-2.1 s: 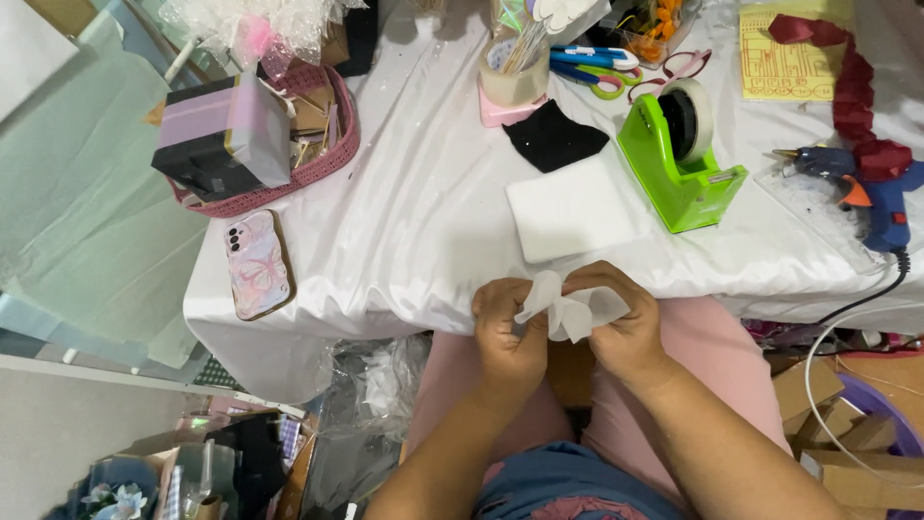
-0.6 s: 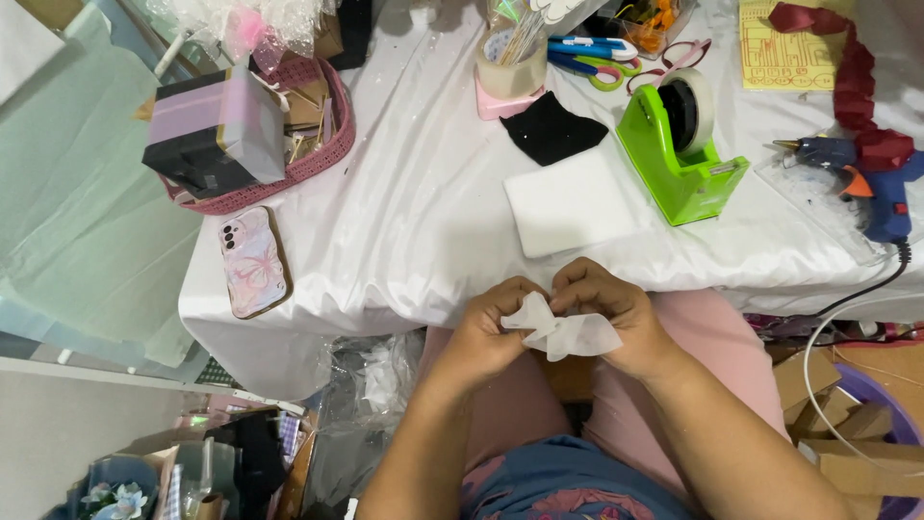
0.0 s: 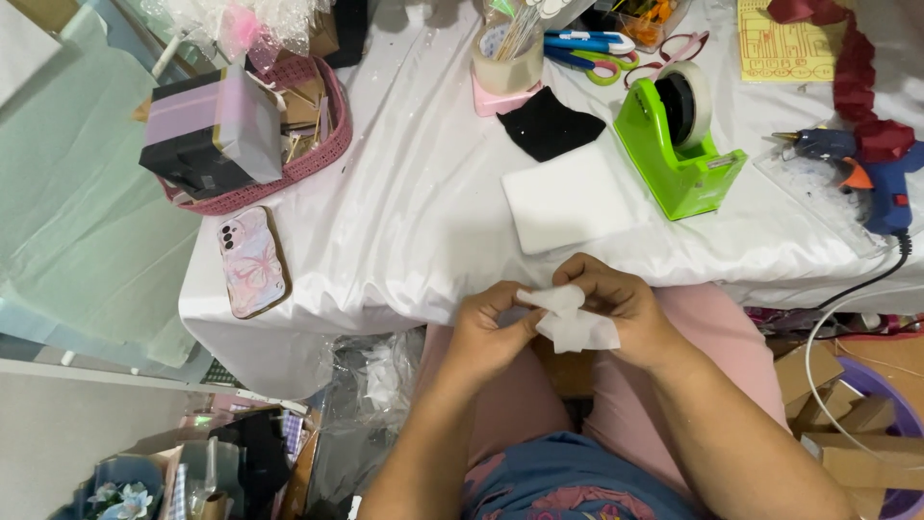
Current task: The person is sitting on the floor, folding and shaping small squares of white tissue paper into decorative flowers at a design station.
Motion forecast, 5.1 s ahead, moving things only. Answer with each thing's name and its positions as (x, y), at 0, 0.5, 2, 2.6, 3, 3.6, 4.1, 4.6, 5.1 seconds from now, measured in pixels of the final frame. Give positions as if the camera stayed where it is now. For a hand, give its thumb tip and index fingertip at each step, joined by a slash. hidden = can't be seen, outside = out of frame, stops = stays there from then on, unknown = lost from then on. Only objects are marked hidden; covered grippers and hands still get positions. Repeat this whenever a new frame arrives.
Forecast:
white tissue paper flower: (569, 319) (566, 309) (486, 283) (490, 281) (509, 283) (555, 290) (566, 295) (570, 298) (520, 279)
left hand: (549, 315)/(545, 311) (562, 318)/(557, 321) (499, 306)/(495, 288) (511, 306)/(510, 299) (528, 300)/(523, 315) (563, 316)/(557, 325) (568, 325)/(566, 332) (569, 326)/(570, 337) (526, 310)/(531, 313)
right hand: (560, 324)/(559, 310) (558, 326)/(565, 308) (731, 187)/(732, 201) (731, 199)/(737, 202) (698, 266)/(681, 274) (589, 341)/(598, 346) (585, 345)/(604, 350) (580, 329)/(595, 329) (585, 293)/(576, 251)

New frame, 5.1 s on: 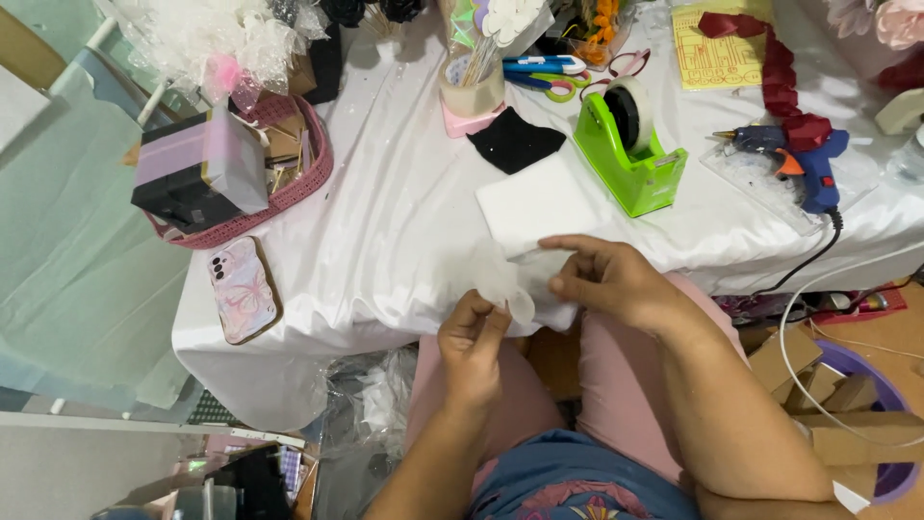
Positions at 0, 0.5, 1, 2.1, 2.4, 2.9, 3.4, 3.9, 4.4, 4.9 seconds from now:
white tissue paper flower: (494, 280) (493, 281) (483, 293) (504, 306) (508, 297) (504, 301) (494, 281) (492, 294) (482, 308) (482, 321)
left hand: (502, 309)/(506, 311) (510, 311)/(513, 309) (505, 307)/(503, 296) (523, 305)/(494, 285) (518, 311)/(493, 273) (518, 300)/(497, 299) (472, 300)/(507, 317) (521, 306)/(524, 294) (522, 303)/(522, 298) (513, 309)/(513, 307)
right hand: (554, 287)/(543, 251) (537, 305)/(537, 292) (518, 307)/(527, 302) (524, 287)/(524, 290) (523, 293)/(522, 290) (523, 288)/(526, 288) (537, 281)/(543, 277) (534, 298)/(526, 300) (528, 301)/(529, 297) (529, 307)/(527, 299)

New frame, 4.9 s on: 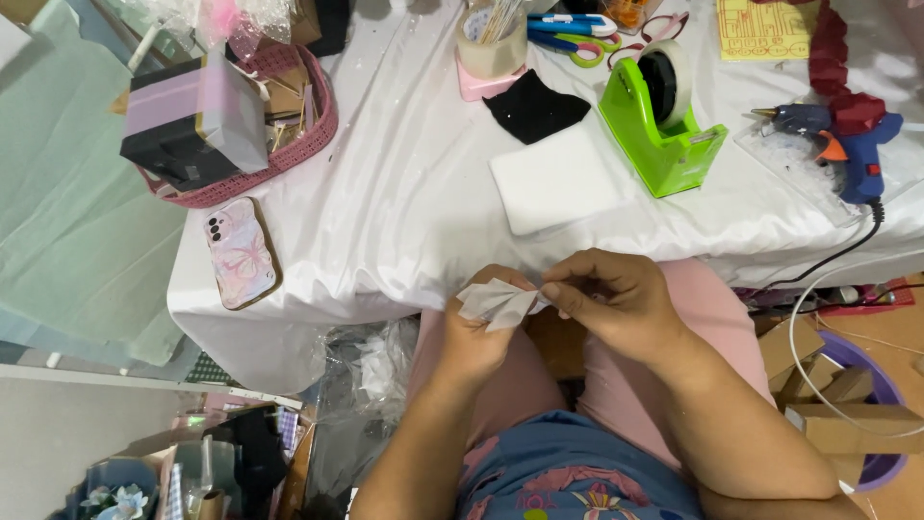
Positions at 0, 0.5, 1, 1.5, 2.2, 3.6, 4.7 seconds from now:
white tissue paper flower: (498, 303) (493, 303) (502, 315) (482, 286) (486, 293) (479, 284) (488, 295)
left hand: (531, 292)/(532, 289) (535, 294)/(532, 298) (535, 304)/(532, 299) (509, 272)/(502, 274) (519, 281)/(515, 281) (512, 278)/(499, 263) (517, 274)/(509, 280)
right hand: (551, 291)/(549, 282) (551, 289)/(545, 285) (546, 285)/(548, 311) (538, 300)/(539, 264) (540, 293)/(540, 295) (552, 261)/(550, 292) (534, 299)/(523, 294)

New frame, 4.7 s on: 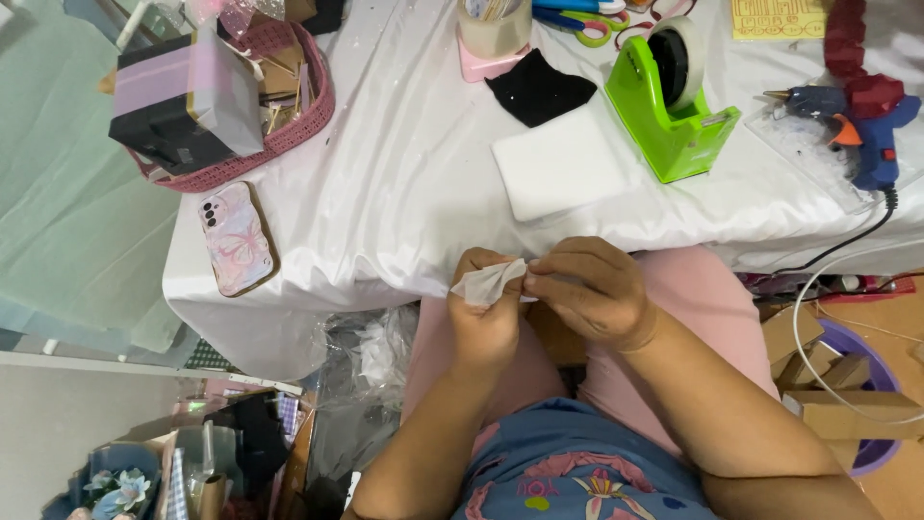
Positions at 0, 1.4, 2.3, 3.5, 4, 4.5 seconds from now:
white tissue paper flower: (488, 283) (496, 306) (476, 274) (562, 229) (551, 238) (548, 218)
left hand: (518, 260)/(510, 267) (522, 273)/(517, 277) (513, 259)/(507, 263) (534, 277)/(538, 252) (531, 276)/(531, 267) (532, 259)/(529, 248)
right hand: (536, 288)/(524, 282) (536, 275)/(531, 263) (522, 271)/(533, 253) (568, 260)/(558, 244) (563, 257)/(552, 234) (565, 241)/(560, 247)

